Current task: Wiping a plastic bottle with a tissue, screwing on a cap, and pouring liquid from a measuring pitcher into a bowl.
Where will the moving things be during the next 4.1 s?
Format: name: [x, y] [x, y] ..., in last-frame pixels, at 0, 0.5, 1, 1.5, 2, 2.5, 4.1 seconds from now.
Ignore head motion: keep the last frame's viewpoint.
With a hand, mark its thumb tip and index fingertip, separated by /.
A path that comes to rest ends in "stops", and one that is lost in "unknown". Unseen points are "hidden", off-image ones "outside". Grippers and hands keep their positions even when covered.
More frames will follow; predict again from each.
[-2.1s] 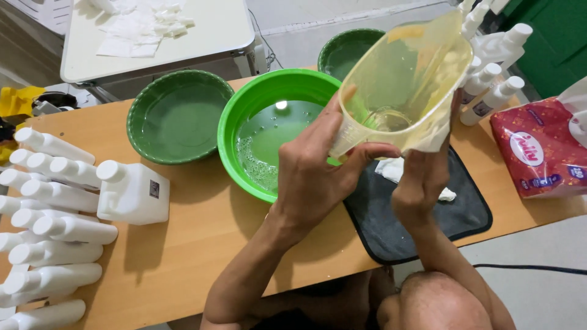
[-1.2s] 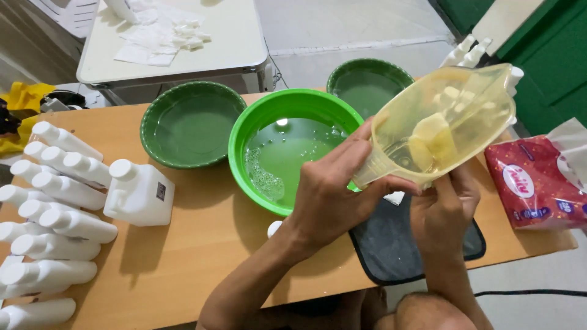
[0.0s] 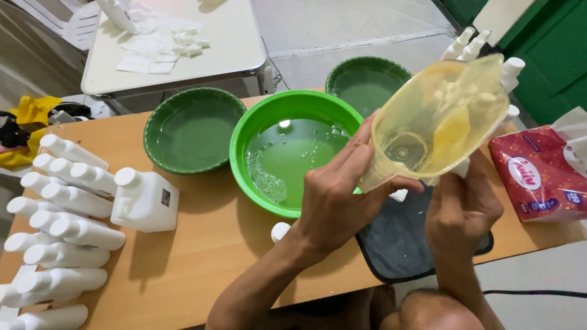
translucent yellow measuring pitcher: [435, 121] [442, 127] [409, 102] [426, 135] [397, 115] [411, 140] [449, 183]
large white tissue: [452, 140] [444, 146] [434, 172] [459, 171] [416, 169] [448, 173] [436, 182]
left hand: [418, 184]/[374, 160] [420, 188]/[386, 160] [399, 164]/[375, 122] [417, 189]/[393, 128] [384, 161]/[362, 113] [392, 182]/[379, 134] [397, 218]/[392, 154]
right hand: [446, 172]/[468, 140] [443, 169]/[455, 145] [436, 187]/[431, 171] [450, 176]/[485, 168] [416, 186]/[406, 184] [443, 178]/[458, 160] [544, 195]/[455, 147]

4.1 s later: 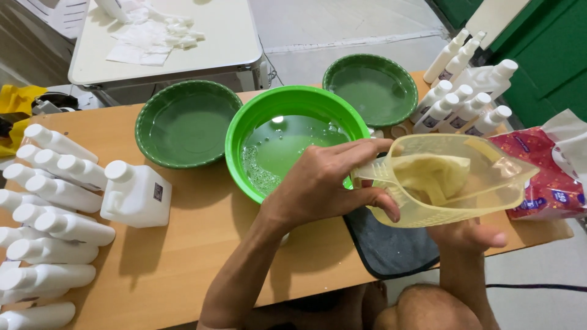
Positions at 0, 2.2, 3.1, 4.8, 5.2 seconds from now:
translucent yellow measuring pitcher: [449, 179] [420, 124] [403, 108] [410, 120] [413, 121]
large white tissue: [433, 178] hidden hidden [521, 160] hidden
left hand: [396, 213]/[393, 149] [384, 170]/[372, 120] [371, 167]/[342, 103] [374, 178]/[349, 125] [375, 180]/[349, 128]
right hand: [539, 192]/[453, 143] outside [372, 193]/[379, 171] [505, 166]/[530, 145] [422, 162]/[456, 133]

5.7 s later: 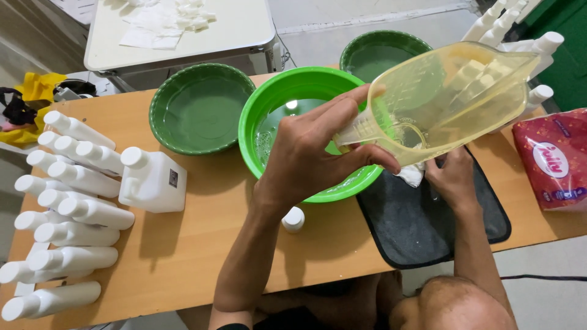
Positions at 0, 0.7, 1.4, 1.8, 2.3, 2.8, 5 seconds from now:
translucent yellow measuring pitcher: [446, 101] [443, 100] [443, 100] [442, 101] [441, 96] [436, 96] [427, 100]
left hand: [399, 164]/[374, 104] [400, 164]/[374, 103] [404, 165]/[373, 106] [400, 166]/[370, 100] [400, 163]/[371, 99] [397, 161]/[369, 97] [389, 162]/[364, 92]
right hand: [431, 154]/[435, 150] [442, 155]/[441, 143] [429, 149]/[430, 138] [431, 148]/[429, 135] [424, 157]/[421, 149] [438, 140]/[440, 129] [371, 133]/[374, 124]

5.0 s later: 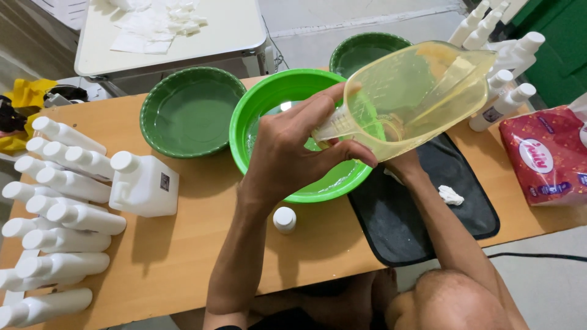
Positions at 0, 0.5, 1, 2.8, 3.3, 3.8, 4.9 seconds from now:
translucent yellow measuring pitcher: [413, 98] [409, 92] [413, 93] [409, 91] [406, 90] [403, 98] [399, 84]
left hand: [378, 159]/[351, 91] [376, 154]/[346, 87] [378, 160]/[346, 99] [375, 144]/[353, 91] [369, 143]/[348, 89] [366, 145]/[349, 91] [365, 146]/[335, 82]
right hand: [364, 133]/[367, 123] [360, 138]/[369, 116] [479, 221]/[483, 196] outside/[516, 316] unknown

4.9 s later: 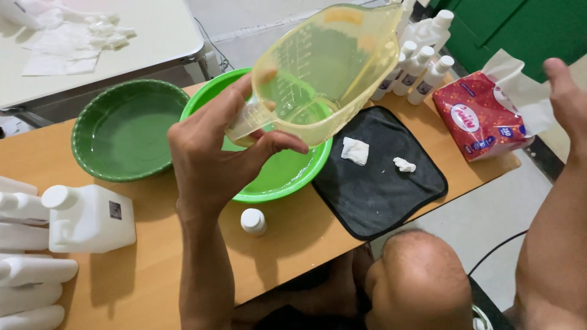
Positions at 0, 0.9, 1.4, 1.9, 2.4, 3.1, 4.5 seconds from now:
translucent yellow measuring pitcher: [323, 73] [321, 74] [315, 74] [310, 80] [315, 89] [329, 84] [329, 82]
left hand: [306, 137]/[262, 79] [305, 139]/[262, 84] [296, 137]/[252, 78] [301, 136]/[257, 79] [306, 143]/[259, 83] [313, 147]/[265, 87] [314, 149]/[261, 86]
right hand: [542, 62]/[573, 38] [483, 77]/[504, 79] [499, 82]/[521, 76] [519, 79]/[542, 68] [478, 89]/[490, 78] [355, 160]/[347, 149] [307, 127]/[307, 108]

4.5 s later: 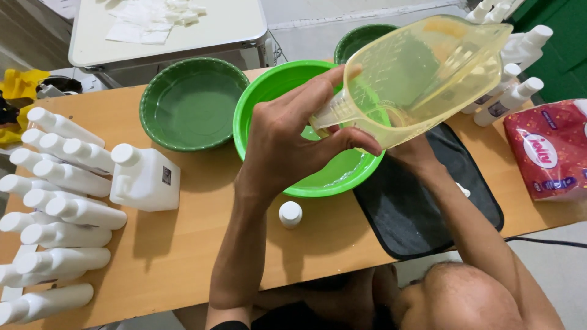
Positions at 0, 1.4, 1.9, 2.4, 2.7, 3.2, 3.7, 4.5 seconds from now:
translucent yellow measuring pitcher: [420, 81] [422, 81] [387, 60] [402, 59] [417, 84] [439, 111] [423, 82] [418, 99]
folded white tissue wad: hidden [529, 60] [445, 90] [454, 90] [465, 72] [493, 78] [459, 76] [463, 80]
left hand: [382, 148]/[347, 73] [381, 137]/[360, 77] [368, 119]/[344, 66] [386, 117]/[361, 72] [386, 128]/[371, 86] [391, 152]/[389, 105] [385, 130]/[373, 78] [370, 140]/[361, 101]
right hand: [365, 125]/[369, 106] [526, 71]/[550, 49] [442, 85]/[452, 87] [441, 93]/[454, 84] [472, 90]/[486, 69] [524, 86]/[525, 68] [478, 96]/[483, 77] [540, 89]/[488, 87]

